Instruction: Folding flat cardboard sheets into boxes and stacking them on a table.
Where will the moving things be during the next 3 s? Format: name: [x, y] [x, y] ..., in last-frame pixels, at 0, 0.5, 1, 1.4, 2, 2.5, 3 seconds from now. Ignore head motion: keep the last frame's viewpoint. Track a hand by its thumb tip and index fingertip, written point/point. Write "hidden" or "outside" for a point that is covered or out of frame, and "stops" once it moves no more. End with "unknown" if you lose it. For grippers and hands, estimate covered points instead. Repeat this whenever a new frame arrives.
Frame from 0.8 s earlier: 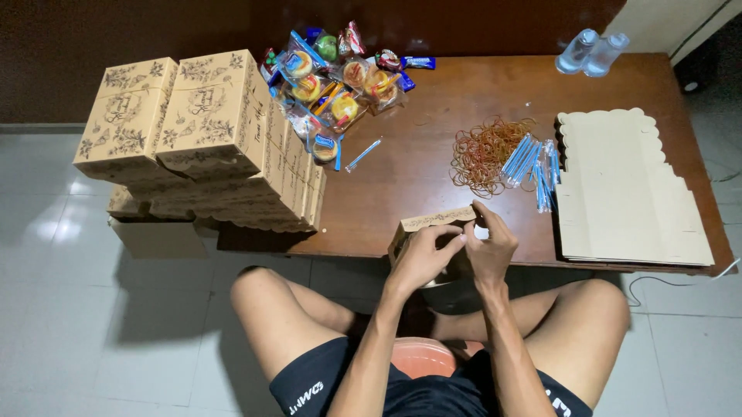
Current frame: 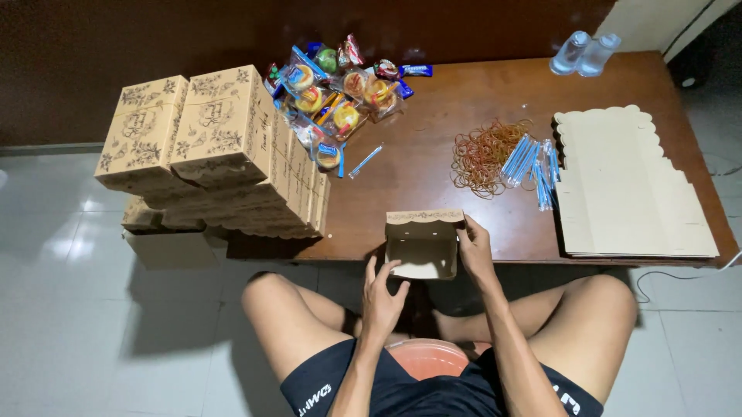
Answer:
small brown cardboard box with lid: [423, 246] [449, 227] [449, 224] [446, 229] [425, 198] stops
left hand: [408, 284]/[400, 261] [412, 260]/[403, 241] [414, 260]/[404, 243] [414, 260]/[404, 242] [403, 254]/[397, 246] [388, 238]/[383, 214] [375, 200]/[374, 189]
right hand: [457, 219]/[443, 214] [484, 218]/[480, 212] [468, 223]/[466, 214] [460, 232]/[464, 218] [479, 220]/[503, 195] [476, 227]/[485, 209] [468, 228]/[474, 214]

